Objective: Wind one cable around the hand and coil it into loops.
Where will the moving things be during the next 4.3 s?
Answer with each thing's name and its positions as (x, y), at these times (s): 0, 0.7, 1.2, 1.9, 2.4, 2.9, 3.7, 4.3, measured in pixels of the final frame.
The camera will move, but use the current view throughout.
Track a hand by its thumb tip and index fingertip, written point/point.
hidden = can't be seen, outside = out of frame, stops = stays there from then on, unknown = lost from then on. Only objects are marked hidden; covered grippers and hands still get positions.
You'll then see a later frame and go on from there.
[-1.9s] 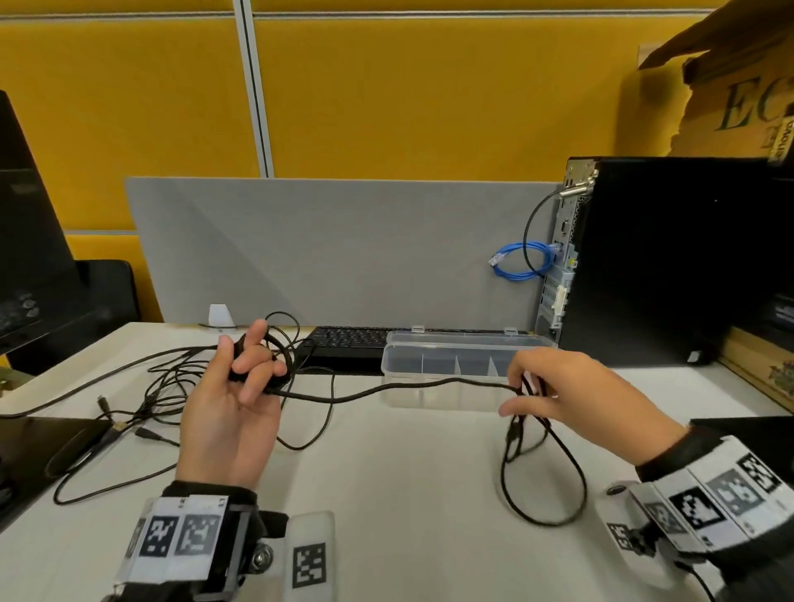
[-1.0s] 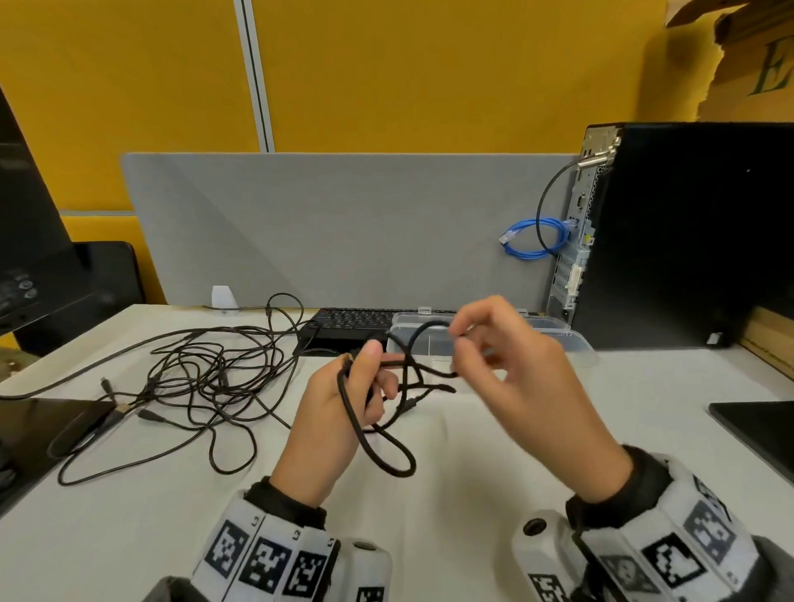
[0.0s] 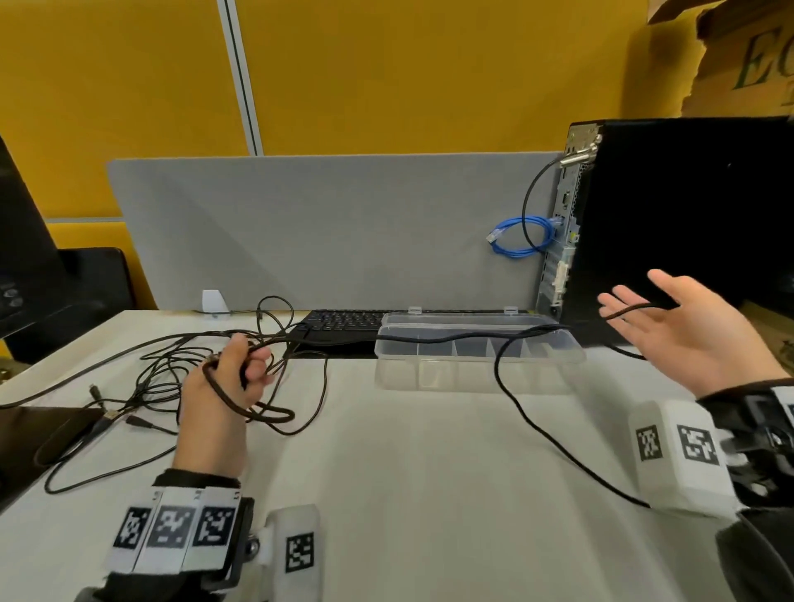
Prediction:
black cable: (243, 370) (325, 364) (262, 348) (339, 386) (372, 382) (424, 454) (390, 425) (139, 354)
left hand: (238, 331)/(267, 347) (363, 345)/(374, 378) (266, 325)/(291, 310) (326, 338)/(375, 333) (352, 351)/(410, 364) (421, 392)/(477, 447) (395, 364)/(449, 416) (104, 330)/(177, 307)
right hand: (656, 275)/(652, 265) (415, 373)/(403, 328) (535, 366)/(524, 330) (405, 408)/(422, 441) (383, 387)/(376, 420) (460, 320)/(471, 335) (462, 345)/(503, 339) (626, 274)/(664, 317)

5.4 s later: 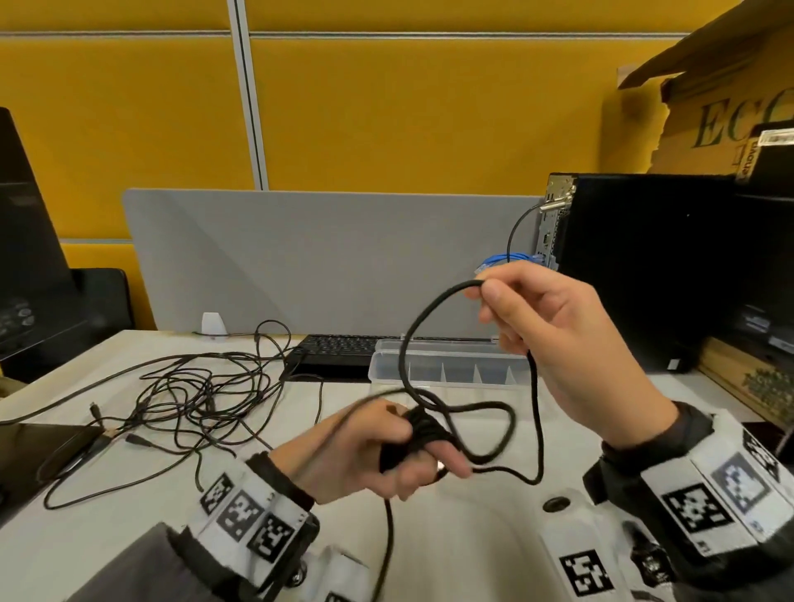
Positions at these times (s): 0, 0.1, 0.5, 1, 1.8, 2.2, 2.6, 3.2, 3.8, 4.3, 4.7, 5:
black cable: (419, 432) (394, 418) (378, 379) (374, 390) (367, 381) (357, 347) (322, 398) (316, 353) (377, 421) (380, 436) (329, 375) (354, 415)
left hand: (433, 442)/(471, 462) (395, 373)/(449, 443) (399, 332)/(398, 388) (393, 347)/(366, 409) (378, 342)/(375, 395) (355, 310)/(351, 371) (344, 367)/(324, 410) (311, 315)/(344, 318) (372, 371)/(423, 406) (376, 384)/(441, 433) (306, 347)/(370, 350) (352, 369)/(413, 404)
right hand: (485, 288)/(462, 292) (500, 284)/(476, 284) (480, 422)/(467, 434) (504, 311)/(508, 314) (476, 291)/(436, 312) (436, 472)/(450, 478) (575, 281)/(589, 284) (341, 444)/(330, 467) (387, 364)/(395, 386) (412, 394)/(437, 406) (343, 441)/(356, 459) (420, 375)/(442, 400)

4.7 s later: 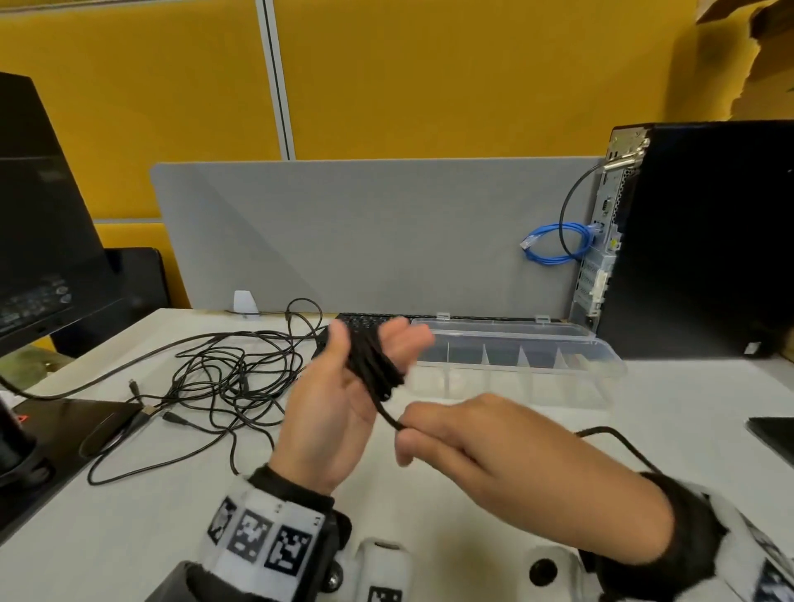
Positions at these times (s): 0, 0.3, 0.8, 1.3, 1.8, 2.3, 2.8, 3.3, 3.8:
black cable: (370, 357) (398, 403) (352, 366) (373, 360) (410, 412) (400, 396) (386, 400) (377, 384) (404, 399)
left hand: (342, 326)/(412, 331) (396, 351)/(468, 393) (343, 315)/(422, 325) (338, 327)/(411, 328) (401, 351)/(470, 414) (392, 334)/(438, 393) (401, 347)/(424, 389) (382, 341)/(385, 376) (404, 356)/(408, 393)
right hand: (390, 436)/(402, 454) (472, 359)/(496, 387) (438, 397)/(465, 432) (411, 426)/(419, 439) (463, 333)/(467, 354) (417, 383)/(417, 394) (427, 407)/(417, 410) (416, 419)/(433, 410) (414, 430)/(395, 381)

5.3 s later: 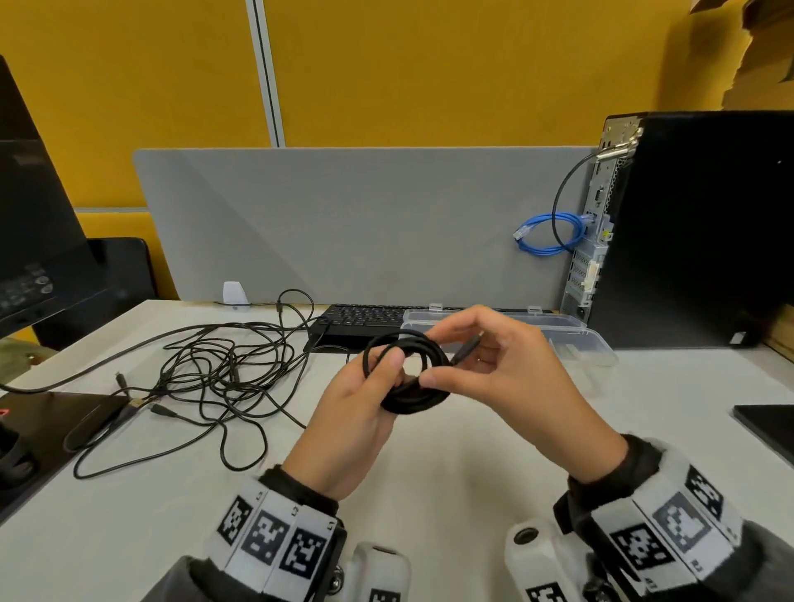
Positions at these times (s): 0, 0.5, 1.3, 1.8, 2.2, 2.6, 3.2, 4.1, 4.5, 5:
black cable: (409, 382) (388, 353) (402, 352) (416, 365) (431, 411) (406, 364) (420, 380) (424, 410) (392, 375) (413, 368)
left hand: (403, 348)/(416, 370) (372, 341)/(395, 327) (387, 346)/(407, 376) (425, 379)/(437, 359) (420, 362)/(430, 377) (368, 334)/(409, 340) (390, 355)/(434, 361) (407, 366)/(435, 368) (362, 347)/(384, 365) (385, 346)/(415, 346)
right hand: (417, 379)/(426, 337) (391, 403)/(406, 396) (441, 338)/(414, 334) (418, 364)/(413, 377) (421, 371)/(418, 389) (465, 333)/(455, 309) (426, 391)/(408, 373) (411, 388)/(395, 380) (449, 324)/(436, 328) (435, 371)/(443, 379)

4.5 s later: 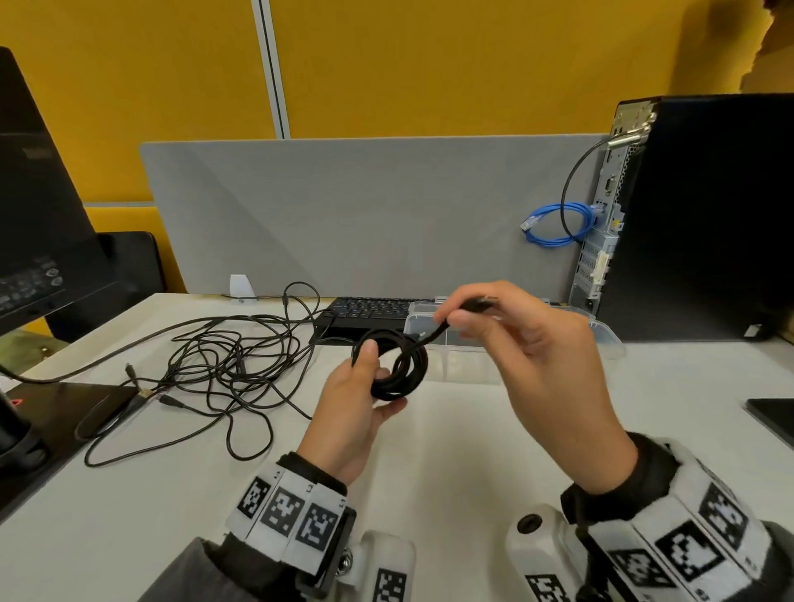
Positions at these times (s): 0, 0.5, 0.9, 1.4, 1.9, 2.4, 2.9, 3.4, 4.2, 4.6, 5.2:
black cable: (397, 365) (418, 359) (421, 370) (413, 366) (389, 360) (397, 363) (407, 359) (421, 373) (434, 385) (452, 381) (457, 382)
left hand: (367, 338)/(389, 356) (390, 336)/(420, 337) (394, 341)/(425, 344) (387, 338)/(417, 336) (365, 333)/(390, 330) (374, 338)/(397, 330) (386, 336)/(402, 335) (421, 373)/(439, 383) (418, 355)/(440, 371) (434, 373)/(426, 402) (446, 343)/(428, 360)
right hand: (454, 312)/(441, 317) (440, 362)/(449, 370) (433, 368)/(414, 370) (430, 372)/(421, 373) (415, 374)/(410, 337) (407, 385)/(405, 332) (399, 381)/(402, 344) (418, 366)/(409, 328) (434, 358)/(426, 338) (449, 338)/(429, 332) (452, 332)/(431, 328)

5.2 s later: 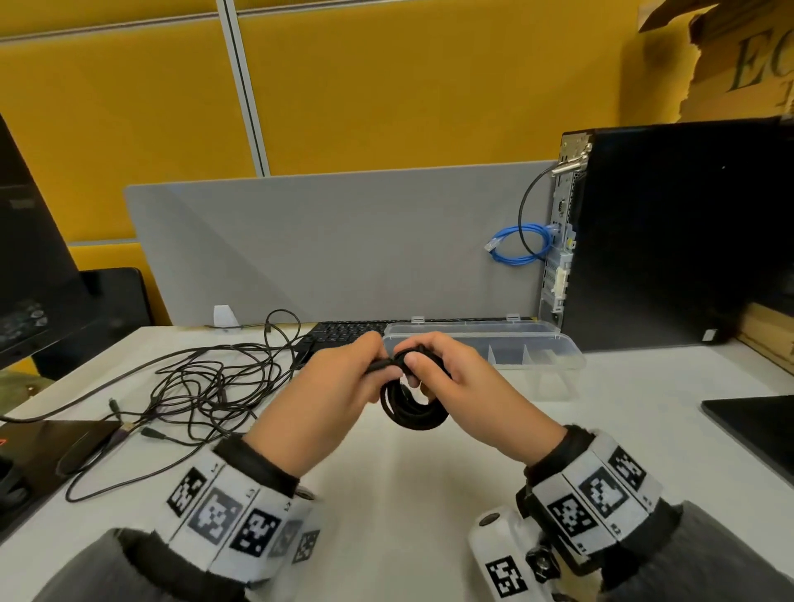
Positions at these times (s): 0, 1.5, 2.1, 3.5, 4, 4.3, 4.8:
black cable: (412, 400) (425, 407) (420, 403) (423, 386) (429, 386) (428, 400) (434, 416)
left hand: (400, 364)/(381, 381) (397, 361)/(396, 381) (414, 375)/(392, 373) (464, 406)/(468, 386) (458, 403)/(434, 334) (460, 409)/(471, 383) (470, 409)/(468, 388)
right hand: (406, 353)/(389, 350) (403, 357)/(414, 377) (407, 362)/(411, 360) (419, 360)/(400, 344) (423, 357)/(412, 347) (418, 362)/(409, 362) (423, 377)/(414, 371)

